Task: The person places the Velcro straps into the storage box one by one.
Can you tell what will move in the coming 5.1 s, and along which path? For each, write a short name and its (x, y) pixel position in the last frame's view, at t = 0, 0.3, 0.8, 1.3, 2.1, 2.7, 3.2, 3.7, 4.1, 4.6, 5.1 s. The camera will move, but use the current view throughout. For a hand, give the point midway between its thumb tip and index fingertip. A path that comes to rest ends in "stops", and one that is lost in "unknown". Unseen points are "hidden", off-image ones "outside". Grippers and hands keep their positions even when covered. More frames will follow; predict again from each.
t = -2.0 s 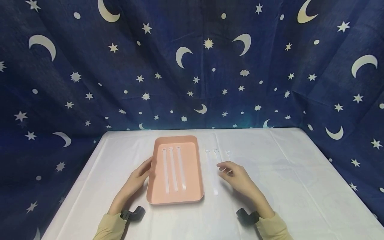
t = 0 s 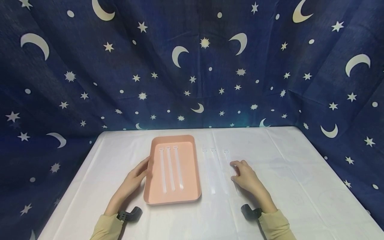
white Velcro strap: (232, 171) (231, 170) (230, 170) (229, 169) (220, 171) (205, 173) (192, 171) (184, 170) stops
right hand: (233, 171) (233, 171) (230, 167) (228, 165) (220, 165) (204, 167) (191, 166) (184, 164) stops

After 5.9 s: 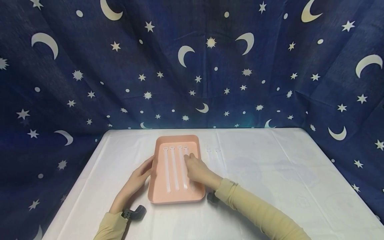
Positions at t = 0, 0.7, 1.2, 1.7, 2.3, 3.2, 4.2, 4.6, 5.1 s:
right hand: (188, 165) (184, 168) (184, 165) (187, 166) (197, 169) (214, 165) (226, 166) (224, 168) (223, 168)

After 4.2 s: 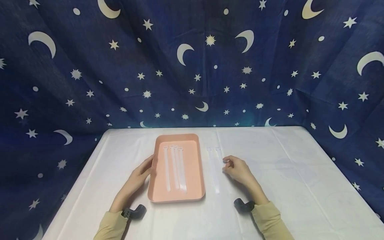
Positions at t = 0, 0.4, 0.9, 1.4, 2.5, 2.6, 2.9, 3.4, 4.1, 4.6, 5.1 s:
white Velcro strap: (223, 169) (223, 169) (221, 168) (219, 169) (214, 169) (213, 169) (210, 172) (202, 171) (190, 172) stops
right hand: (226, 165) (224, 167) (222, 167) (220, 163) (215, 161) (213, 161) (210, 163) (203, 164) (190, 164) stops

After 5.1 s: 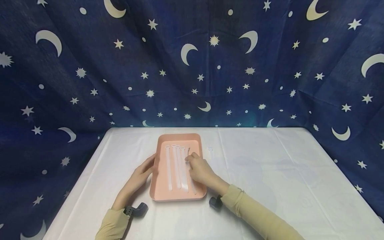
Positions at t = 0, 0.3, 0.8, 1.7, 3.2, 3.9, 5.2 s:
right hand: (191, 165) (191, 165) (190, 166) (200, 167) (214, 170) (214, 168) (211, 161)

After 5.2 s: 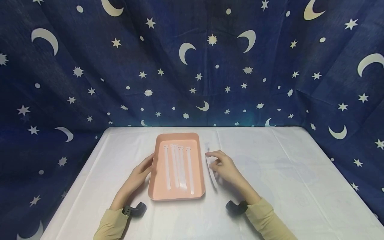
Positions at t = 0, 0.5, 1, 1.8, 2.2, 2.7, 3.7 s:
white Velcro strap: (210, 165) (202, 167) (197, 170) (194, 169) (194, 169) stops
right hand: (209, 161) (202, 162) (196, 162) (193, 165) (193, 165) (195, 167) (193, 173)

